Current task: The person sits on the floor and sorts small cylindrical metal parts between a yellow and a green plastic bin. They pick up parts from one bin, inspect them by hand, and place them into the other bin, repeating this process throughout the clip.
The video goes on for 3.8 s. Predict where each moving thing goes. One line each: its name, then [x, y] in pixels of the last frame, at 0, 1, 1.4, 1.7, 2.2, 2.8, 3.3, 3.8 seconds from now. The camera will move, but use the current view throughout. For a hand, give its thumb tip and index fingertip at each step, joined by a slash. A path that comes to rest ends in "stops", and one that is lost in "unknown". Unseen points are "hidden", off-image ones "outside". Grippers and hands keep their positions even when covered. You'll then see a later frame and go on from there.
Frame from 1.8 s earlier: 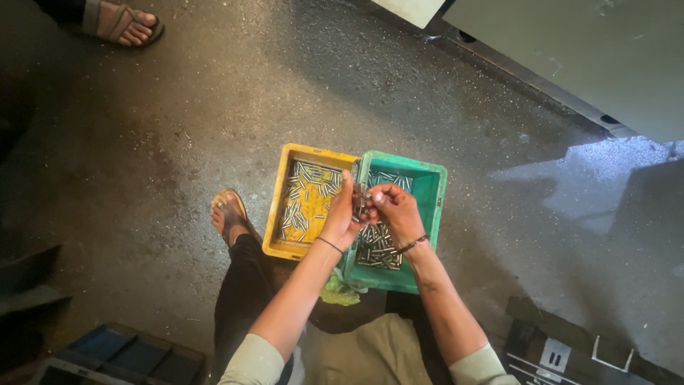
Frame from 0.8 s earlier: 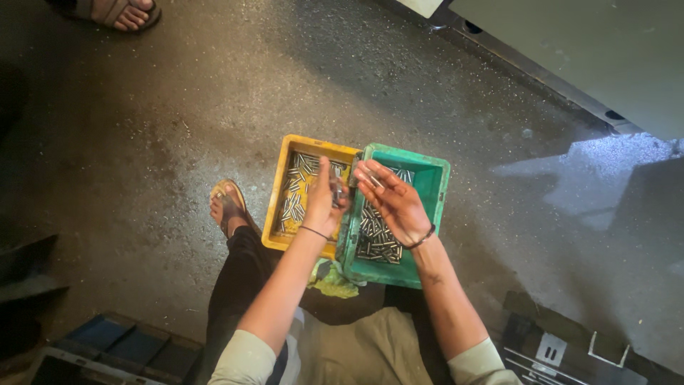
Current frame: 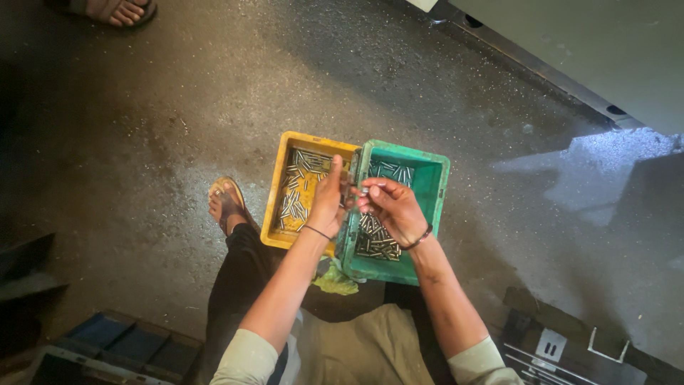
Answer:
single steel pin: [366, 190] [377, 194] [376, 194] [378, 194] [381, 207] [381, 215] [377, 206] [377, 206]
right hand: [376, 191]/[366, 184] [383, 193]/[378, 188] [386, 188]/[378, 180] [387, 188]/[383, 181] [391, 197]/[389, 196] [391, 220]/[385, 205] [390, 207]/[377, 191] [389, 206]/[379, 194]

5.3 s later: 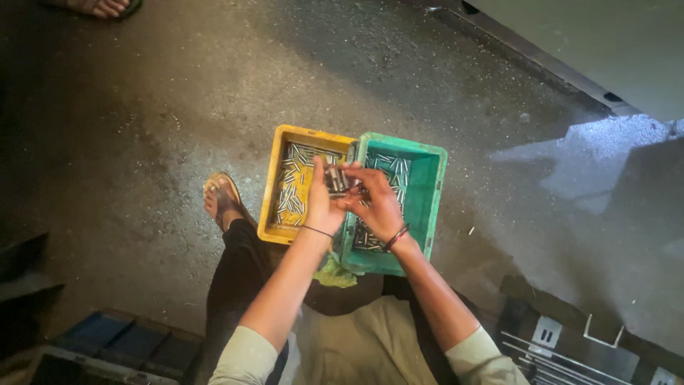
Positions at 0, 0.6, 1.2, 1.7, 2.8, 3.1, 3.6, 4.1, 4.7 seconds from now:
flat metal slotted gauge: [333, 176] [335, 180] [337, 181] [347, 181] [329, 176] [312, 169] [335, 179] [338, 180] [332, 179]
handful of steel pins: [338, 186] [338, 191] [338, 191] [347, 193] [332, 188] [317, 181] [336, 194] [339, 195] [333, 192]
left hand: [313, 160]/[343, 169] [318, 162]/[342, 169] [320, 159]/[340, 171] [331, 159]/[351, 178] [309, 151]/[330, 170] [286, 148]/[316, 158] [317, 154]/[355, 159] [323, 157]/[355, 168] [313, 154]/[341, 168]
right hand: [341, 204]/[349, 171] [352, 190]/[354, 178] [361, 186]/[355, 170] [366, 187]/[364, 175] [363, 193]/[353, 188] [348, 198]/[344, 182] [348, 191]/[351, 175] [361, 186]/[355, 176] [363, 187]/[357, 178]

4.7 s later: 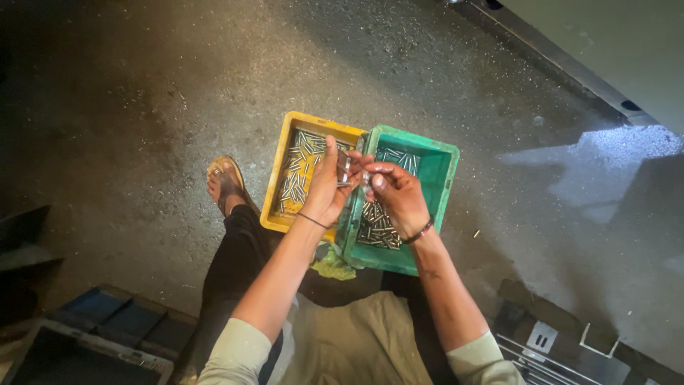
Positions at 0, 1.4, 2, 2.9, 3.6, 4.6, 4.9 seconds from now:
left hand: [326, 141]/[353, 157] [343, 147]/[379, 155] [336, 146]/[374, 160] [336, 145]/[373, 157] [337, 144]/[372, 158] [335, 144]/[364, 163] [334, 146]/[363, 164]
right hand: [375, 179]/[369, 168] [358, 182]/[360, 176] [364, 183]/[359, 172] [362, 177]/[365, 174] [366, 180]/[359, 172] [376, 170]/[360, 169] [364, 178]/[359, 171]

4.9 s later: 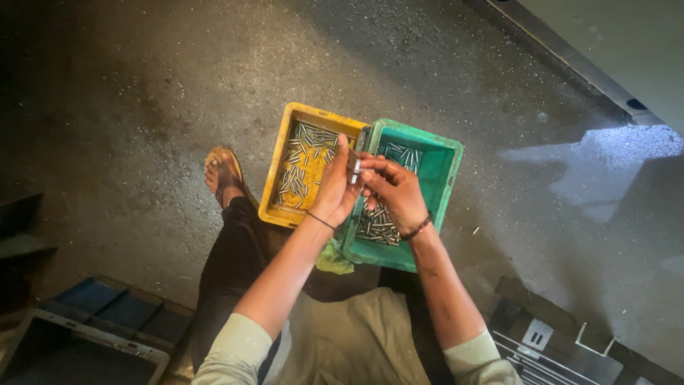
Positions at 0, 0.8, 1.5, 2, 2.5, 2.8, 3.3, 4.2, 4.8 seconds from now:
flat metal slotted gauge: [353, 166] [347, 163] [348, 164] [351, 165] [353, 171] [356, 172] [325, 136] [352, 141] [349, 135]
left hand: [338, 141]/[367, 160] [330, 138]/[361, 155] [331, 136]/[366, 149] [337, 139]/[378, 145] [340, 141]/[375, 155] [343, 143]/[372, 158] [309, 140]/[322, 139] [340, 143]/[351, 143] [341, 138]/[353, 138]
right hand: [368, 174]/[362, 167] [369, 179]/[366, 174] [386, 163]/[377, 175] [373, 171]/[367, 164] [383, 170]/[367, 169] [370, 175]/[364, 172] [393, 157]/[392, 144] [360, 227]/[368, 200] [355, 237]/[361, 202]

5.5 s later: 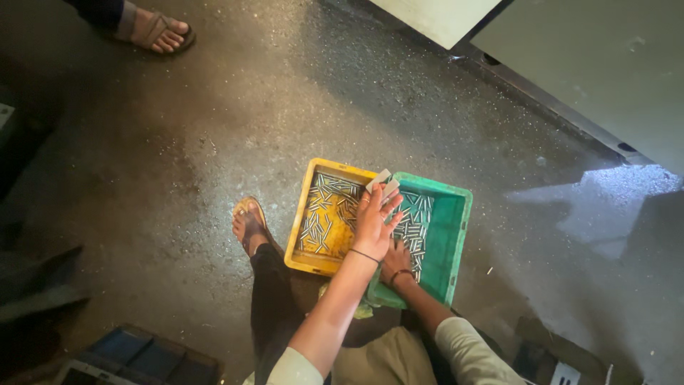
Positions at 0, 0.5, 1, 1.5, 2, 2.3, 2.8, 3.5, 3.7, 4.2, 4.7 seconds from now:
flat metal slotted gauge: [383, 185] [383, 185] [381, 184] [380, 183] [386, 191] [397, 199] [402, 199] [391, 211] [392, 214] [394, 213] [375, 204]
handful of steel pins: hidden hidden hidden hidden [403, 235] [422, 227] [403, 232] [392, 227] [389, 232] [390, 230] [378, 221]
left hand: [375, 188]/[384, 186] [376, 187]/[384, 187] [375, 186]/[382, 187] [372, 187]/[381, 186] [380, 193]/[387, 191] [389, 203]/[399, 203] [394, 204]/[405, 209] [379, 195]/[393, 206] [380, 191]/[393, 207] [379, 191]/[396, 207] [359, 187]/[377, 202]
right hand: [380, 266]/[384, 243] [380, 269]/[386, 248] [382, 265]/[386, 254] [386, 267]/[383, 247] [396, 241]/[399, 226] [409, 235]/[415, 225] [397, 237]/[399, 222] [420, 218]/[419, 201] [417, 216]/[412, 208] [407, 216]/[403, 208] [412, 211]/[402, 211]

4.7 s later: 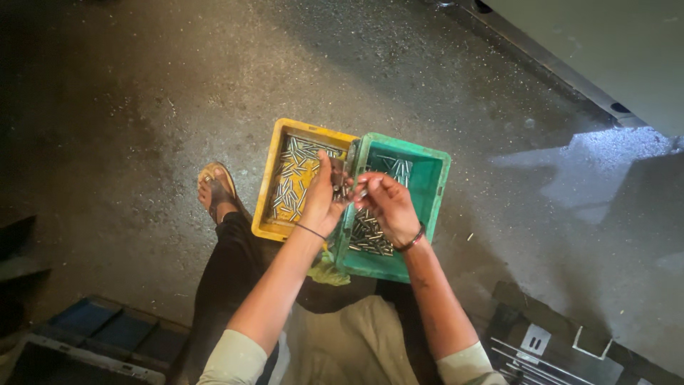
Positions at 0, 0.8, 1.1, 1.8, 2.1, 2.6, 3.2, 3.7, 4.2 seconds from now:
flat metal slotted gauge: [338, 173] [328, 172] [339, 177] [347, 185] [350, 185] [353, 187] [340, 176] [336, 182] [343, 187]
handful of steel pins: [341, 192] [333, 190] [340, 193] [347, 201] [349, 202] [349, 206] [341, 192] [338, 196] [342, 203]
left hand: [319, 155]/[340, 171] [309, 154]/[334, 170] [322, 156]/[342, 168] [331, 159]/[352, 178] [334, 159]/[353, 178] [340, 163]/[354, 183] [319, 157]/[344, 170] [318, 161]/[342, 173] [329, 163]/[348, 178]
right hand: [376, 182]/[365, 182] [349, 202]/[354, 186] [362, 191]/[365, 175] [365, 193]/[366, 176] [367, 188]/[366, 182] [361, 188]/[361, 184] [355, 190]/[360, 182] [358, 186]/[350, 175] [357, 195]/[354, 185]

